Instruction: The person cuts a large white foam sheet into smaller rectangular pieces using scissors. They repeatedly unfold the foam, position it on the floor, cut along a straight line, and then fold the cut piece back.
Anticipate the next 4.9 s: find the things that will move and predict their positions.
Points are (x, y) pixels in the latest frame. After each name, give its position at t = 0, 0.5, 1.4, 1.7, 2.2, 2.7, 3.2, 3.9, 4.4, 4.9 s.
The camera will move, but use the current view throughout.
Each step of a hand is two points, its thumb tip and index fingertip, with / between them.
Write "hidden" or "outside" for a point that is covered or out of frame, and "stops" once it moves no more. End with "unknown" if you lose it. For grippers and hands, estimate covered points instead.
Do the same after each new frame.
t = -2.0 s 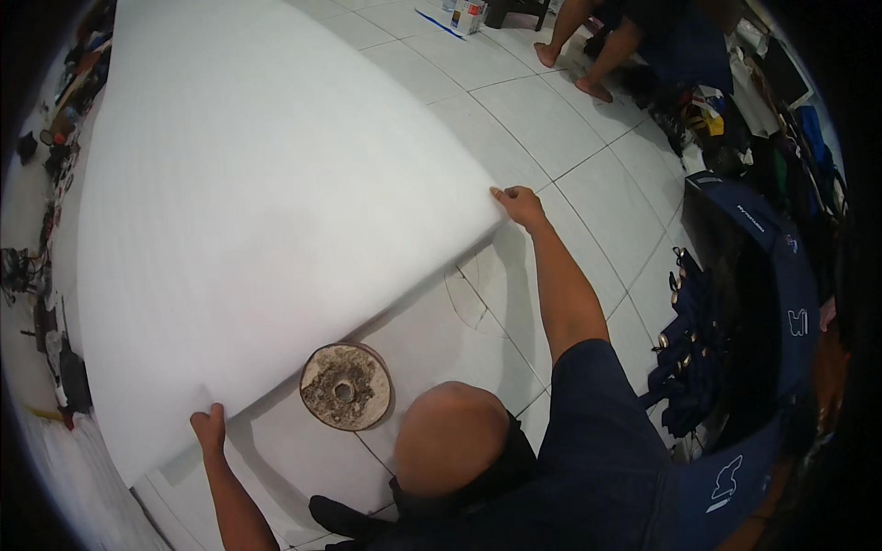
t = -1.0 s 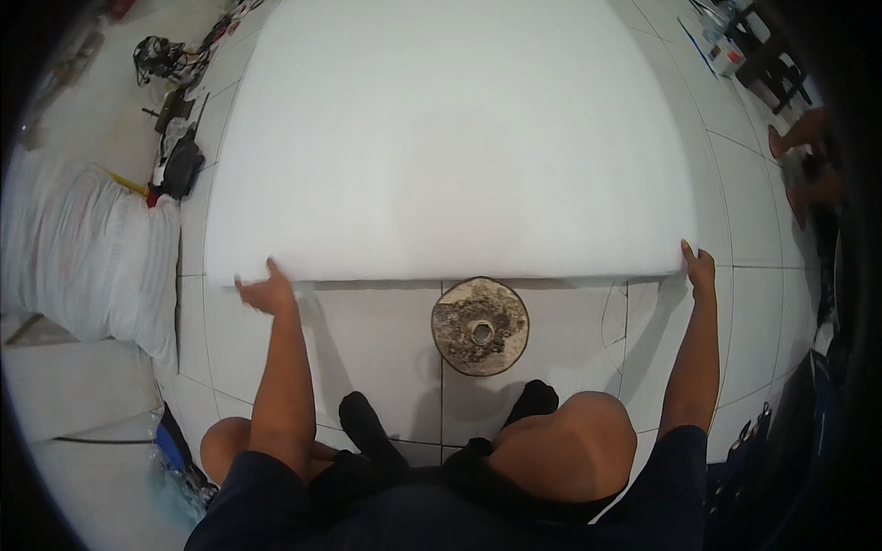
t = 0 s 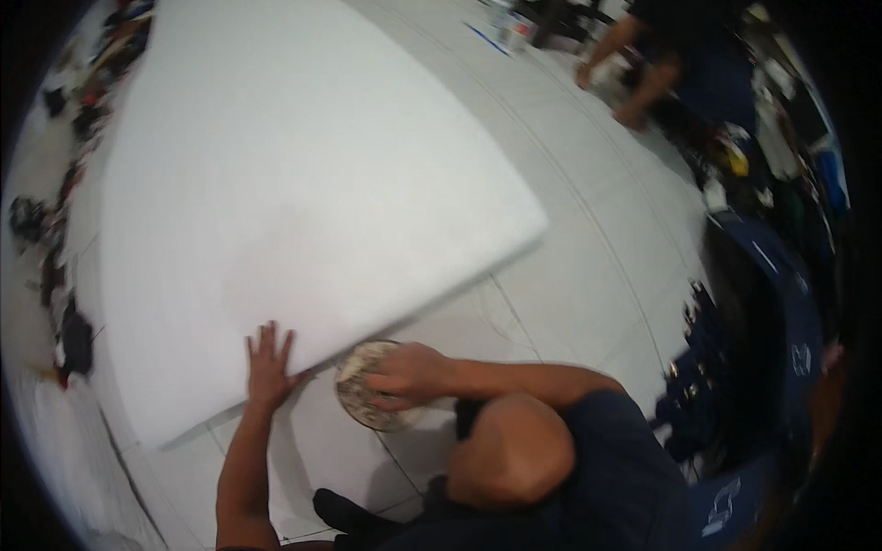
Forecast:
round rusty tin can: (375, 386) (356, 294) (345, 285) stops
left hand: (308, 377)/(291, 333) (315, 386)/(299, 342) outside (261, 193)/(239, 240) (455, 22)/(423, 61) (409, 8)/(393, 33) outside outside outside outside
right hand: (379, 399)/(387, 383) (347, 311)/(362, 298) (644, 533)/(642, 519) (684, 474)/(665, 477) (696, 148)/(698, 163) (579, 2)/(584, 14) outside outside outside outside

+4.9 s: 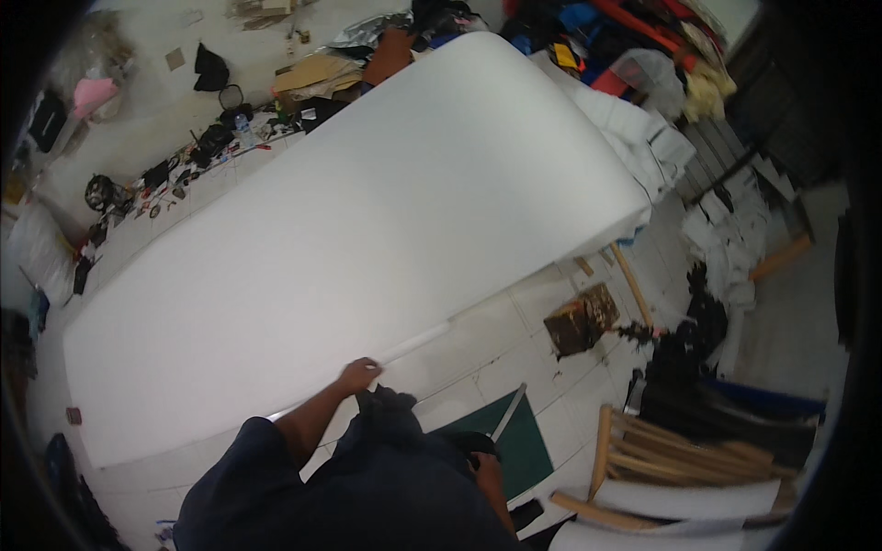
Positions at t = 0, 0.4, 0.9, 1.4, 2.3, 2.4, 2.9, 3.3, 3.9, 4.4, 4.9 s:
white foam sheet: (331, 262) (331, 262) (331, 262) (386, 300) (372, 304) (371, 304) (349, 318) (340, 320) (346, 316) (353, 315) (358, 317)
left hand: (376, 372)/(372, 369) (466, 424)/(458, 415) (420, 405)/(421, 405) (340, 361)/(339, 370) stops
right hand: (467, 463)/(473, 454) (534, 411)/(535, 410) (542, 299)/(536, 302) (521, 260)/(520, 268) (456, 310)/(454, 309) (445, 318)/(445, 315) (438, 326)/(444, 320) (445, 323)/(446, 318) (449, 331)/(447, 322) (445, 318)/(444, 314) (469, 307)/(467, 313)

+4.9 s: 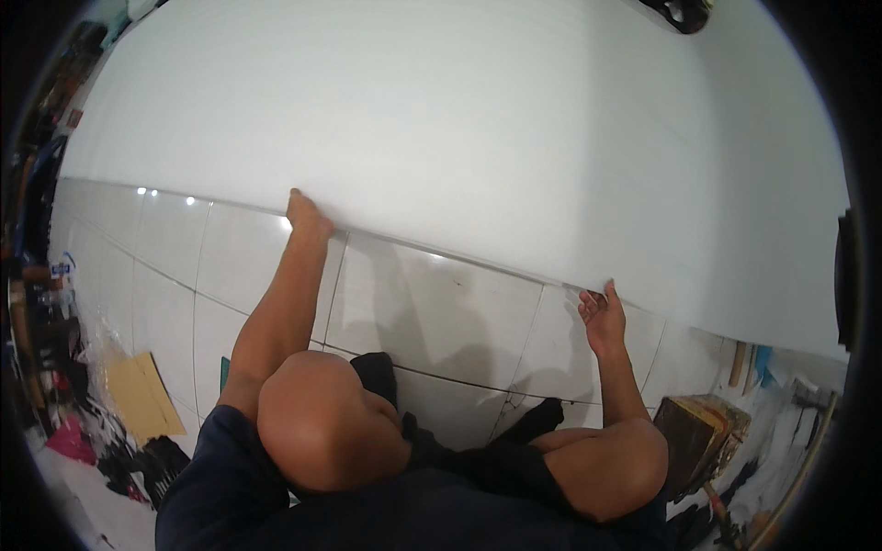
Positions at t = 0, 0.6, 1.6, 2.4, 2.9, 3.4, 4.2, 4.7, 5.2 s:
white foam sheet: (400, 124) (407, 117) (311, 91) (385, 92) stops
large black scissors: hidden hidden hidden hidden hidden hidden (708, 472) (693, 484) (656, 453)
left hand: (296, 188)/(306, 192) (287, 188)/(300, 190) (276, 196)/(290, 215) (338, 188)/(308, 168) (246, 329)/(229, 328) (271, 375)/(248, 373) (498, 205)/(495, 166) (510, 226)/(523, 204) (520, 283)/(542, 243)
right hand: (610, 284)/(594, 289) (541, 285)/(550, 257) (546, 283)/(543, 265) (569, 363)/(576, 343) (565, 369)/(572, 352) (594, 372)/(602, 361) (555, 383)/(554, 378) (674, 496)/(683, 489) (644, 452)/(655, 439)

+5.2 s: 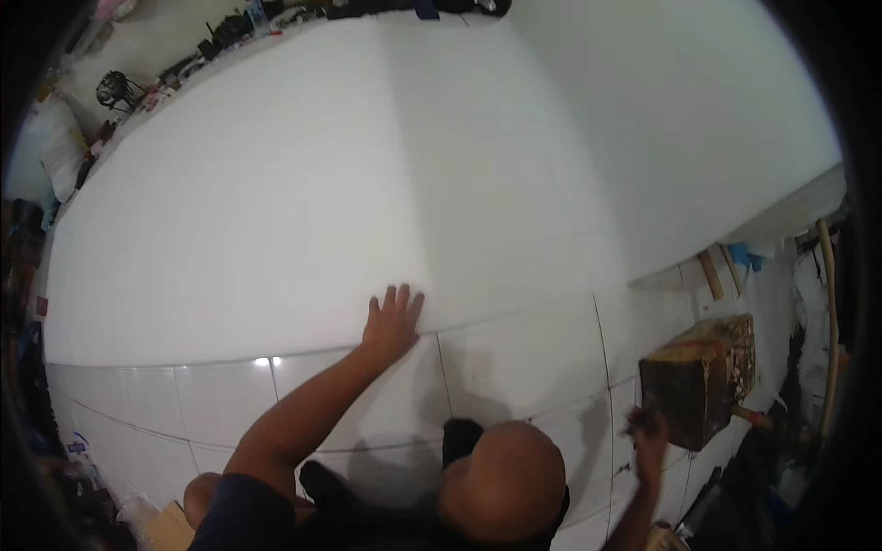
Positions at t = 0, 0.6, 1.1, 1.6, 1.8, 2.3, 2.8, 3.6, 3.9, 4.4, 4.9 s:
large black scissors: (637, 430) (459, 374) (441, 350) (439, 345) (437, 343) (428, 296) (419, 253) (403, 168) (402, 142) stops
left hand: (418, 340)/(421, 297) (422, 334)/(421, 295) (422, 333)/(416, 314) (423, 331)/(421, 317) (416, 329)/(417, 322) (413, 336)/(416, 321) (414, 349)/(416, 321) (419, 357)/(419, 326) (420, 356)/(417, 324) (386, 217)/(359, 195) (389, 242)/(359, 220)
right hand: (635, 430)/(644, 411) (451, 412)/(456, 418) (434, 391)/(446, 394) (433, 384)/(441, 389) (432, 381)/(441, 391) (423, 325)/(436, 342) (412, 267)/(423, 292) (397, 173)/(409, 202) (390, 148)/(401, 171) (395, 154)/(405, 178) (398, 163)/(403, 188)

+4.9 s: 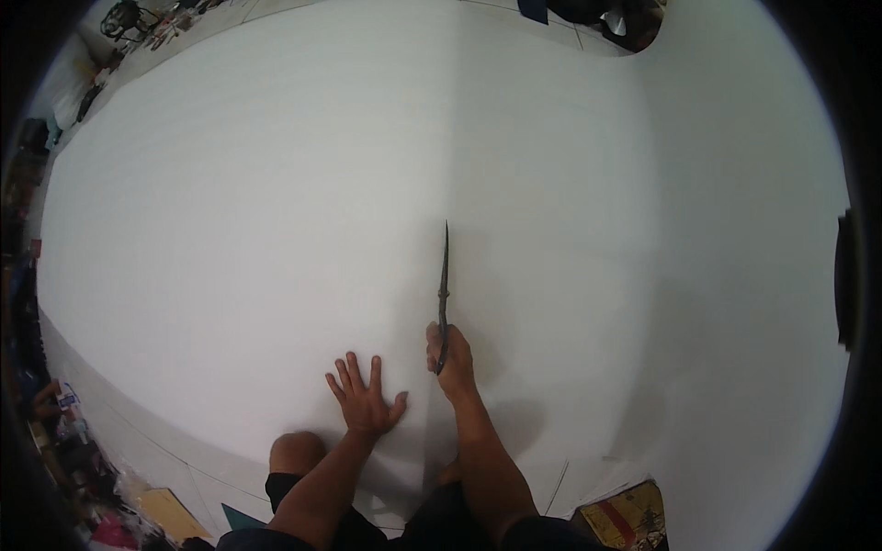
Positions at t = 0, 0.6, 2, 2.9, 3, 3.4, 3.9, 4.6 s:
white foam sheet on a roll: hidden hidden (675, 226) (675, 226) (675, 226) (673, 399) (804, 359) (740, 453)
large black scissors: (442, 296) (449, 188) (517, 66) (466, 446) (458, 474) (435, 545) stops
left hand: (400, 394)/(372, 359) (399, 159)/(382, 132) (398, 166)/(380, 137) (263, 424)/(246, 408) (256, 450)/(238, 431) outside outside (312, 511)/(317, 513)
right hand: (432, 323)/(430, 349) (433, 227)/(442, 253) (503, 130)/(509, 141) (485, 493)/(490, 483) (475, 487)/(483, 475) (480, 467)/(488, 453) (735, 462)/(724, 449) outside

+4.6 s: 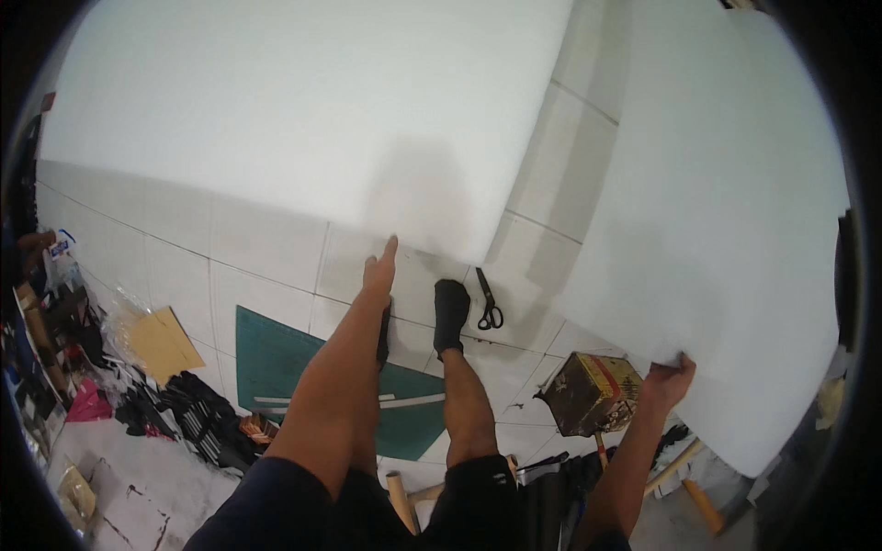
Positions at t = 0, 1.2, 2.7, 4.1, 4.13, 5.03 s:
white foam sheet on a roll: (710, 227) (797, 209) hidden hidden hidden hidden
left hand: (394, 240)/(378, 264) (750, 283)/(708, 201) (86, 408)/(92, 410) (26, 257)/(29, 260) (24, 254)/(28, 257) unknown
right hand: (685, 354)/(683, 342) (609, 355)/(631, 339) unknown

